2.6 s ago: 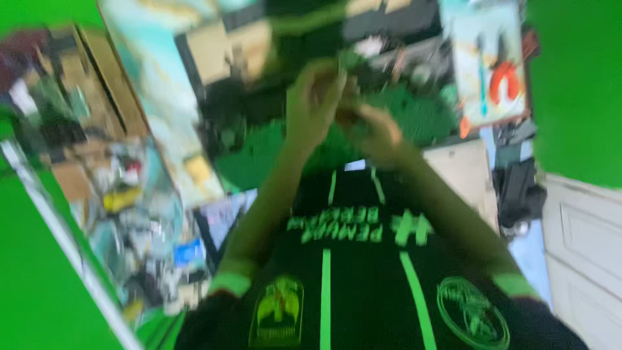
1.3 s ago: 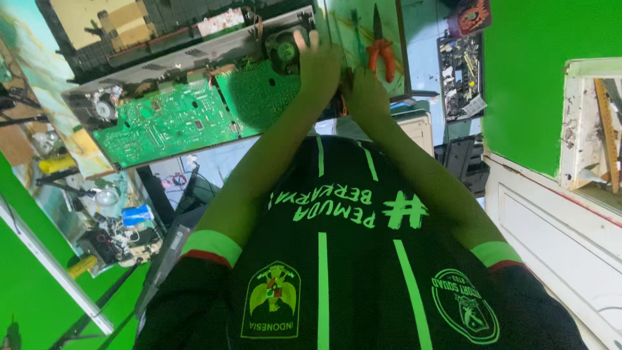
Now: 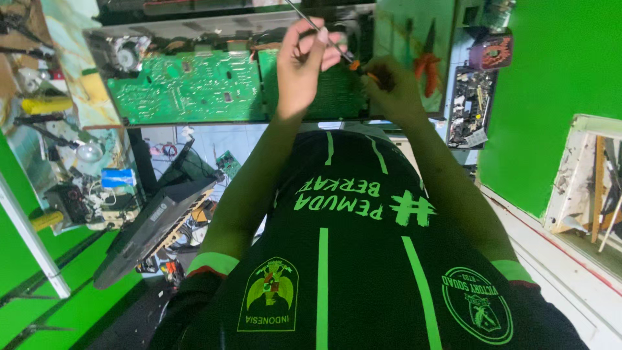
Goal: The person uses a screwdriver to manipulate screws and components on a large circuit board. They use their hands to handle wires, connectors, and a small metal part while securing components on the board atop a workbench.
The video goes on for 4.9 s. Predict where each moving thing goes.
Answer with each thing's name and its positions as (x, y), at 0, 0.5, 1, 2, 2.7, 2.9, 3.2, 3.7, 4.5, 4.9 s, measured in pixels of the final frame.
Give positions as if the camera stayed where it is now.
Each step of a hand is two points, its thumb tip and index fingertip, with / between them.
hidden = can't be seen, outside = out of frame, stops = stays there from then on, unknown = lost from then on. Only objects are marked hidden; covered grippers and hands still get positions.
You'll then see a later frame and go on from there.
screwdriver with orange and black handle: (350, 60) (295, 36) (315, 21) outside outside outside outside outside outside outside
left hand: (319, 37)/(318, 20) (234, 18)/(239, 15) (233, 2)/outside (268, 27)/(261, 15) (268, 26)/(263, 19) (268, 25)/(264, 18) (266, 27)/(262, 14) (265, 24)/(259, 8) (267, 23)/(260, 13) (267, 24)/(262, 14)
right hand: (365, 83)/(368, 72) (318, 39)/(314, 31) (315, 23)/(322, 51) outside outside outside outside outside outside outside

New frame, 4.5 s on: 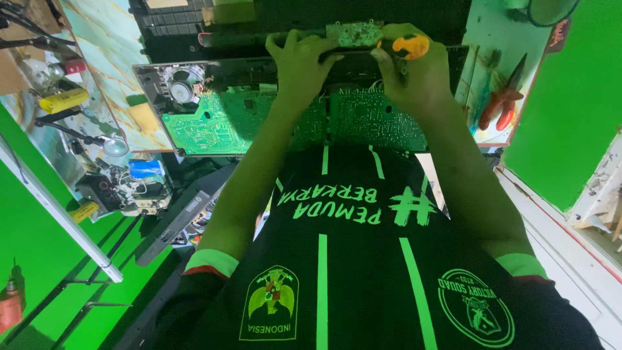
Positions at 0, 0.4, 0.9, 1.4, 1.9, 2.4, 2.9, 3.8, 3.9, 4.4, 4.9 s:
screwdriver with orange and black handle: (400, 48) (394, 51) (361, 38) (353, 44) (366, 57) (340, 53) (355, 51) (386, 57) (386, 55) (389, 56) (384, 72)
left hand: (340, 57)/(333, 44) (340, 56)/(333, 44) (339, 60)/(333, 45) (339, 56)/(346, 32) (349, 64)/(355, 48) (338, 67)/(347, 50) (352, 52)/(358, 38) (391, 59)/(392, 31) (392, 64)/(396, 36) (382, 69)/(398, 40) (379, 79)/(385, 54)
right hand: (376, 51)/(383, 44) (370, 52)/(378, 47) (348, 52)/(351, 36) (342, 63)/(345, 33) (347, 72)/(372, 49) (336, 73)/(335, 44) (348, 67)/(349, 53) (375, 70)/(381, 59) (385, 58)/(387, 47) (403, 67)/(394, 55) (370, 74)/(394, 57)

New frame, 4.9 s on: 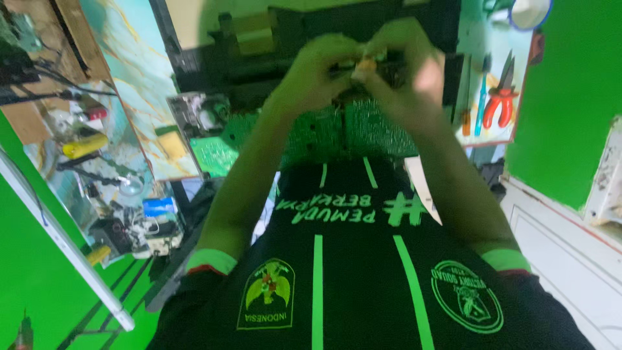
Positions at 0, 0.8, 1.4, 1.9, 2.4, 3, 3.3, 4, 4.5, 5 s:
screwdriver with orange and black handle: (365, 66) (366, 42) (368, 43) (368, 47) (363, 49) (358, 46) (364, 37) (360, 48) (364, 47) (371, 55)
left hand: (363, 77)/(365, 56) (367, 63)/(369, 42) (366, 59)/(366, 44) (363, 56)/(363, 41) (351, 65)/(362, 38) (361, 60)/(369, 44) (359, 53)/(367, 29) (352, 62)/(356, 37) (352, 61)/(355, 34) (360, 66)/(364, 44)
right hand: (353, 66)/(370, 47) (368, 47)/(361, 24) (380, 46)/(380, 40) (383, 44)/(381, 45) (359, 59)/(368, 33) (355, 54)/(361, 29) (364, 45)/(370, 21) (364, 58)/(369, 41) (365, 61)/(361, 23) (372, 63)/(374, 26)

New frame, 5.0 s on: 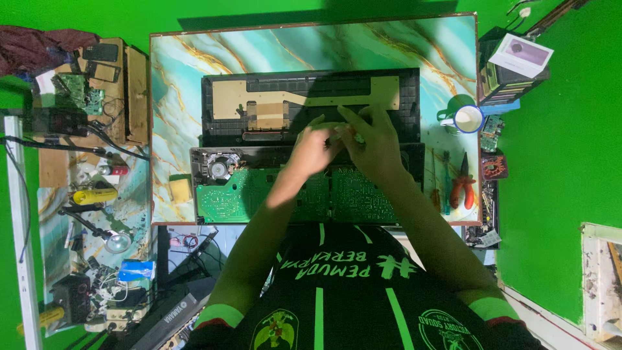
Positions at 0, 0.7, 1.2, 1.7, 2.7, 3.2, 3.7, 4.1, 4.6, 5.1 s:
screwdriver with orange and black handle: (345, 131) (350, 126) (337, 132) (344, 126) (354, 116) (352, 114) (349, 116) (356, 116) (351, 109) (351, 114)
left hand: (340, 143)/(343, 129) (342, 139)/(342, 125) (340, 137)/(339, 123) (340, 139)/(339, 120) (349, 128)/(349, 121) (347, 132)/(347, 125) (348, 135)/(345, 126) (351, 132)/(347, 123) (335, 145)/(338, 133) (340, 143)/(344, 127)
right hand: (342, 132)/(342, 107) (342, 130)/(343, 114) (332, 134)/(332, 118) (335, 131)/(335, 112) (341, 111)/(348, 92) (343, 108)/(343, 85) (341, 111)/(349, 79) (344, 111)/(350, 93) (342, 118)/(345, 112) (341, 131)/(339, 127)

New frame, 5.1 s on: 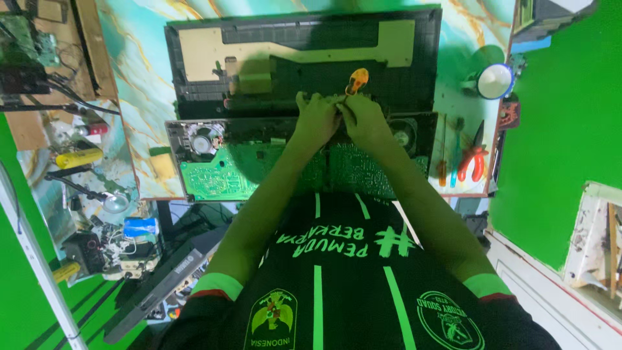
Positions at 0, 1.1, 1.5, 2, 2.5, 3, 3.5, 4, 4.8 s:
screwdriver with orange and black handle: (354, 86) (388, 96) (395, 102) (404, 98) (405, 94) (406, 93) (410, 90) (411, 90) (384, 102)
left hand: (341, 114)/(345, 95) (336, 107)/(328, 99) (332, 106)/(330, 96) (332, 108)/(326, 99) (336, 105)/(329, 97) (332, 110)/(327, 101) (332, 109)/(326, 100) (333, 106)/(330, 94) (330, 113)/(334, 109)
right hand: (341, 108)/(339, 101) (356, 103)/(357, 97) (358, 104)/(359, 97) (362, 100)/(361, 95) (361, 100)/(360, 97) (363, 101)/(362, 98) (363, 100)/(361, 99) (363, 102)/(361, 100) (349, 113)/(349, 109)

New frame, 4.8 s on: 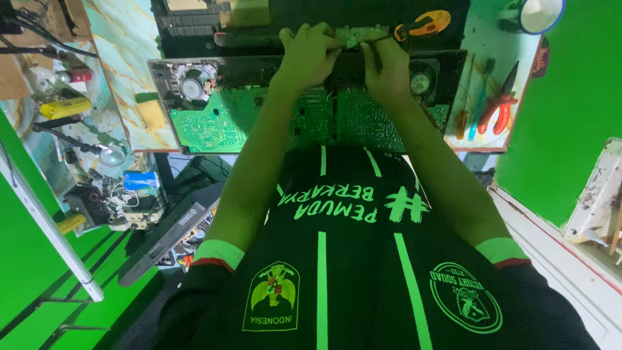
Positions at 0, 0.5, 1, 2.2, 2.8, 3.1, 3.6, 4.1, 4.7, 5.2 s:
screwdriver with orange and black handle: (407, 31) (394, 40) (367, 39) (368, 63) (351, 58) (356, 43) (357, 33) (367, 28) (378, 25) (384, 26)
left hand: (339, 47)/(345, 43) (340, 47)/(343, 44) (343, 39)/outside (365, 67)/(367, 43) (352, 68)/(360, 49) (350, 64)/(358, 45) (357, 47)/(366, 24) (362, 49)/(367, 25) (340, 47)/(344, 36) (335, 49)/(341, 46)
right hand: (363, 47)/(364, 41) (358, 50)/(356, 45) (353, 54)/(353, 51) (354, 65)/(364, 39) (355, 66)/(355, 43) (363, 51)/(358, 18) (365, 35)/(357, 15) (376, 17)/outside (369, 28)/(370, 14) (384, 20)/(384, 14)

